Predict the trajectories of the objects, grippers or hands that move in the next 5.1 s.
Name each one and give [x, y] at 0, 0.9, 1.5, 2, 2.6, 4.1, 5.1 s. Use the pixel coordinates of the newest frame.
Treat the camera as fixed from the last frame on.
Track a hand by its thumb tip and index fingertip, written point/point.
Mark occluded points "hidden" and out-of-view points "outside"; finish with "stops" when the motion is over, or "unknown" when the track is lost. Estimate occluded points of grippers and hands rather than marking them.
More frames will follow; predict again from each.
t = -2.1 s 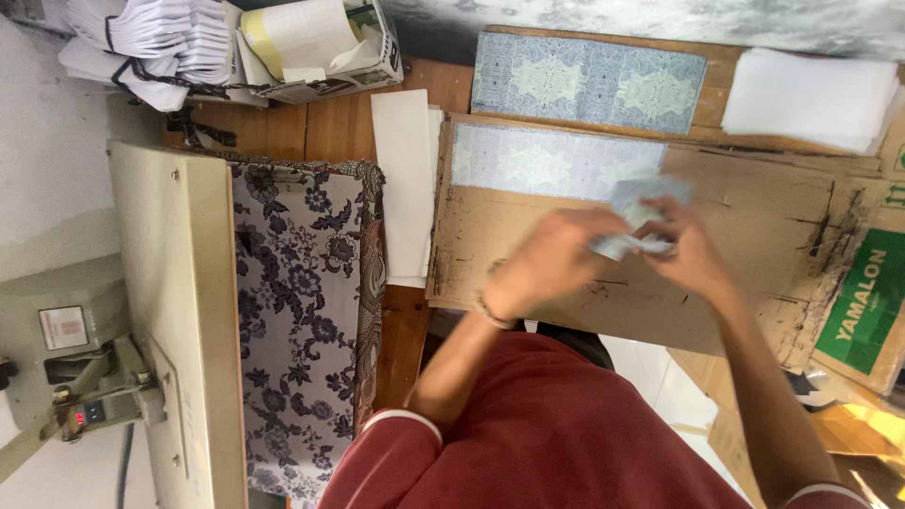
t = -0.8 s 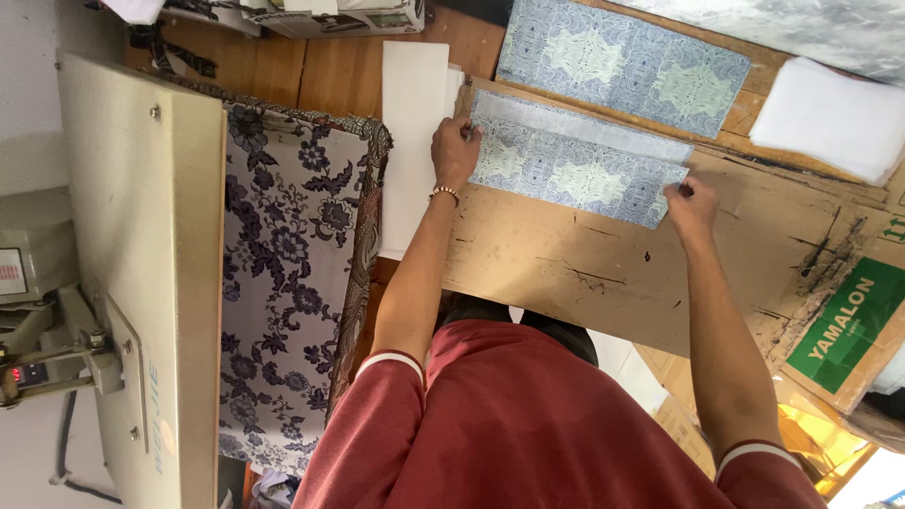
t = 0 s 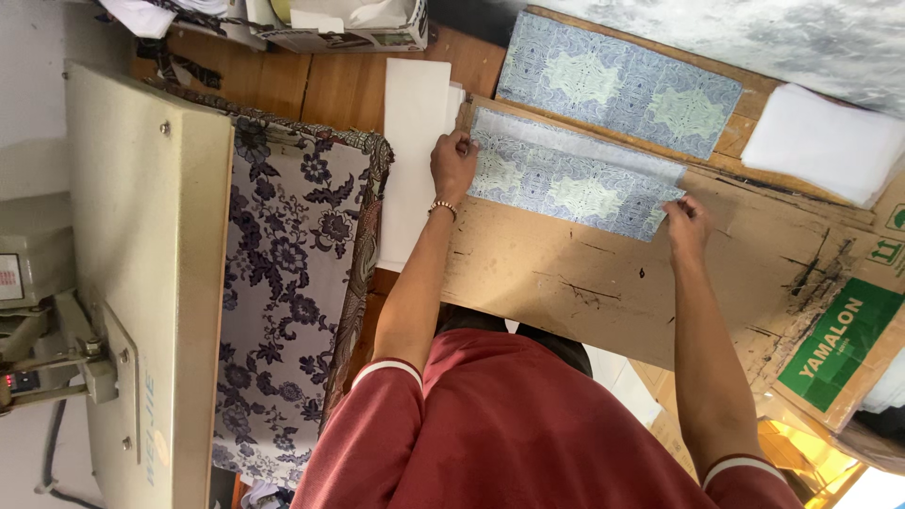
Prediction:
blue patterned fabric strip: [570, 185] [571, 178] [563, 177] [560, 178] [563, 176] [594, 193] [594, 193]
white interfacing sheet: [414, 156] [414, 156] [414, 156] [414, 156] [416, 152] [448, 194] [532, 234]
left hand: [476, 144]/[469, 143] [474, 138]/[466, 141] [495, 183]/[477, 159] [389, 187]/[389, 203] [401, 202]/[399, 194] [444, 238]/[453, 252] [541, 294]/[549, 301]
right hand: [665, 204]/[668, 209] [662, 205]/[667, 205] [616, 209]/[628, 204] [609, 215]/[622, 207] [604, 217]/[615, 209] [490, 247]/[497, 263] [575, 263]/[584, 275]

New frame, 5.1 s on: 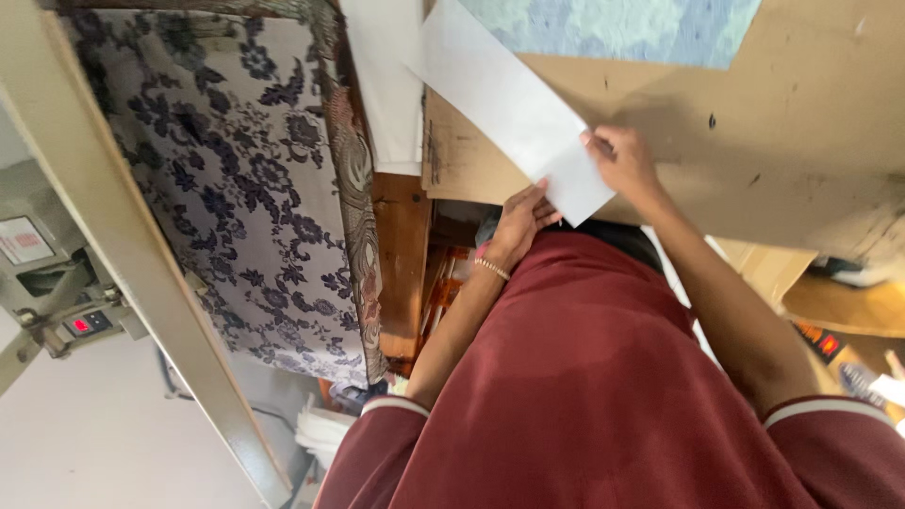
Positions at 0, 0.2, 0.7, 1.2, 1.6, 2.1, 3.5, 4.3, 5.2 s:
white interfacing sheet: [512, 110] [516, 111] [525, 106] [527, 111] [527, 107] [528, 112] [523, 105] [602, 3] [606, 8]
left hand: [542, 181]/[554, 187] [557, 181]/[567, 187] [557, 183]/[574, 190] [562, 183]/[573, 185] [573, 188]/[579, 183] [577, 189]/[577, 187] [562, 145]/[560, 159] outside [453, 0]/outside
right hand: [580, 135]/[595, 147] [601, 142]/[614, 136] [584, 203]/[588, 176] [589, 194]/[591, 180] [593, 193]/[592, 177] [593, 197]/[591, 181] [611, 182]/[608, 175] [709, 55]/[694, 46] [673, 102]/[689, 70]

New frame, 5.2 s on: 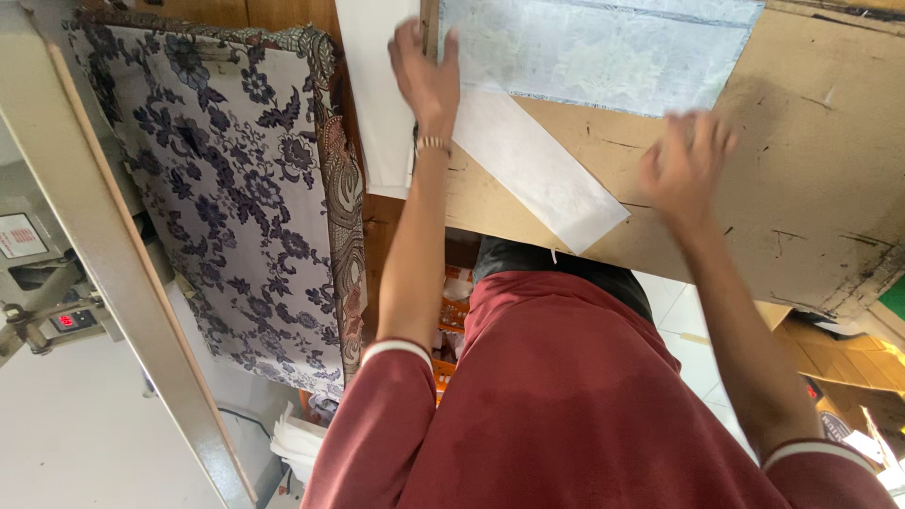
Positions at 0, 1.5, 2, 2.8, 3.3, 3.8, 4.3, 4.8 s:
white interfacing sheet: [530, 163] [394, 75] [403, 54] [430, 78] [422, 88] [403, 79] hidden hidden
stack of white interfacing sheets: [382, 92] [382, 92] [382, 92] [384, 28] [375, 21] [369, 31] [385, 54] [367, 81]
right hand: [655, 153]/[670, 125] [431, 181]/[434, 157] [415, 187]/[403, 174] [400, 197]/[393, 188] [407, 211]/[396, 197] [408, 209]/[396, 193] [526, 203]/[523, 182] [504, 186]/[502, 147]

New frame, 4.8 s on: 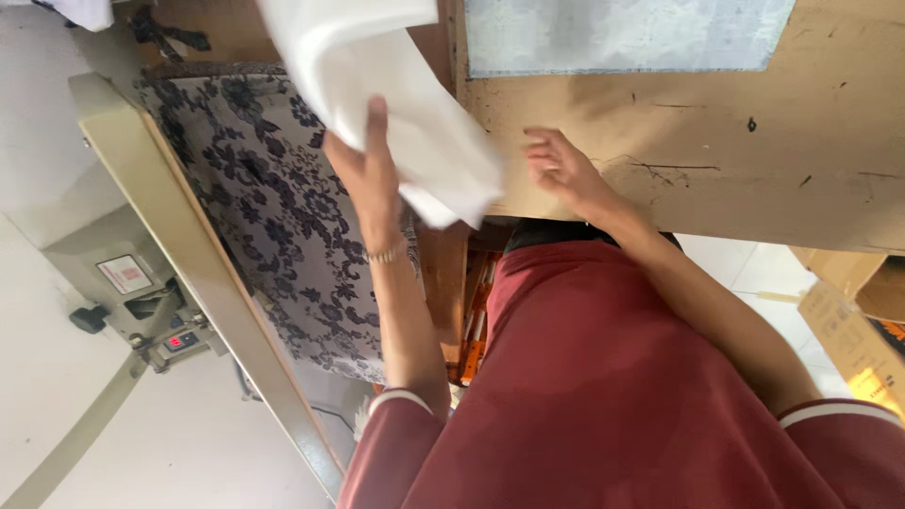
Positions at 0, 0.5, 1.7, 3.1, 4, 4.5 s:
stack of white interfacing sheets: [389, 99] [568, 208] outside outside outside outside
left hand: [387, 102]/[372, 90] [531, 215]/[521, 193] outside outside [598, 142]/[582, 130] [539, 133]/[526, 118]
right hand: [532, 178]/[527, 141] [633, 241]/[622, 207] outside outside [788, 82]/[828, 30] outside

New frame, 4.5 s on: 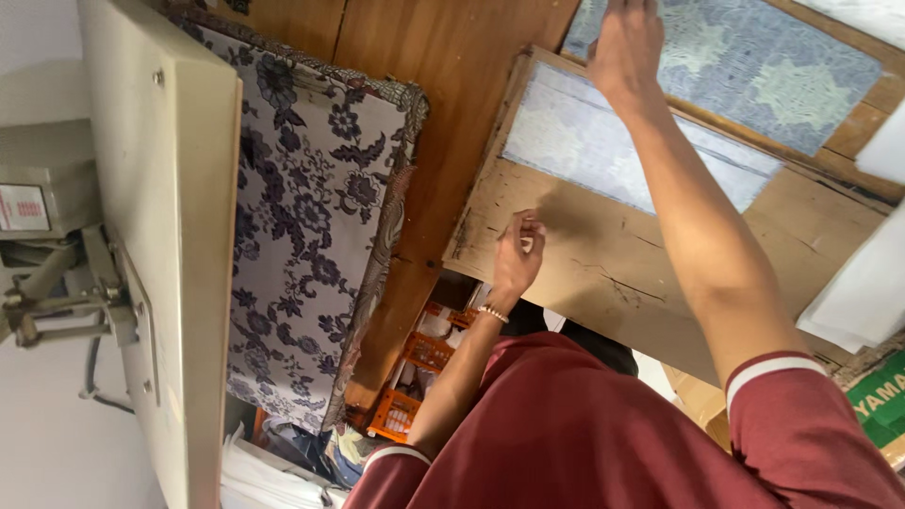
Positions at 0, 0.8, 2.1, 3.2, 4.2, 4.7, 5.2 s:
blue patterned fabric strip: [728, 64] [704, 60] [602, 258] [630, 246] [654, 207] [644, 207] [682, 218]
left hand: [541, 231]/[534, 214] [688, 60]/[654, 21] [521, 208]/[524, 200] [538, 218]/[548, 216] [531, 156]/[519, 147] [513, 158]/[499, 149] [642, 239]/[655, 197]
right hand: [609, 41]/[612, 15] [690, 71]/[691, 64] [665, 309]/[664, 304] [684, 295]/[691, 291] [725, 233]/[746, 219] [706, 238]/[734, 231] [877, 292]/[903, 285]

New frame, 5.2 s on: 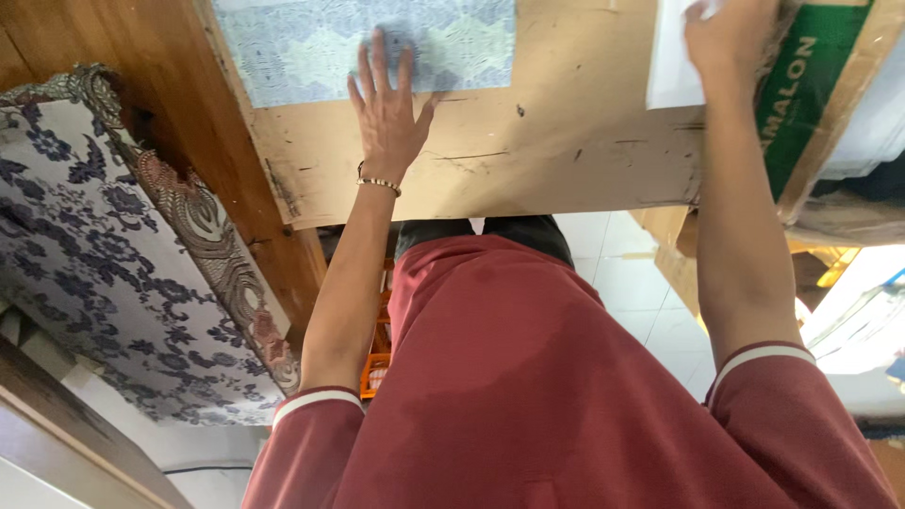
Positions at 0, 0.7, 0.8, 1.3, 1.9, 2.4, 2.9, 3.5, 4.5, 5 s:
blue patterned fabric strip: [371, 54] [422, 38] [422, 38] [422, 38] [422, 38] [422, 38] [422, 38] hidden hidden hidden
white interfacing sheet: hidden [703, 16] [700, 15] [720, 4] [711, 5] [422, 109] [376, 74] [397, 59] [388, 50] [332, 55]
left hand: [432, 95]/[401, 43] [540, 133]/[522, 81] [549, 139]/[536, 89] [577, 131]/[553, 95] [695, 23]/[697, 9] [385, 86]/[384, 71] [278, 84]/[248, 71] [270, 66]/[257, 61] [264, 65]/[247, 59] [249, 77]/[216, 65]
right hand: [707, 10]/outside outside outside outside [684, 153]/[732, 115] [516, 164]/[513, 148] [495, 55]/[499, 28] [531, 38]/outside outside unknown

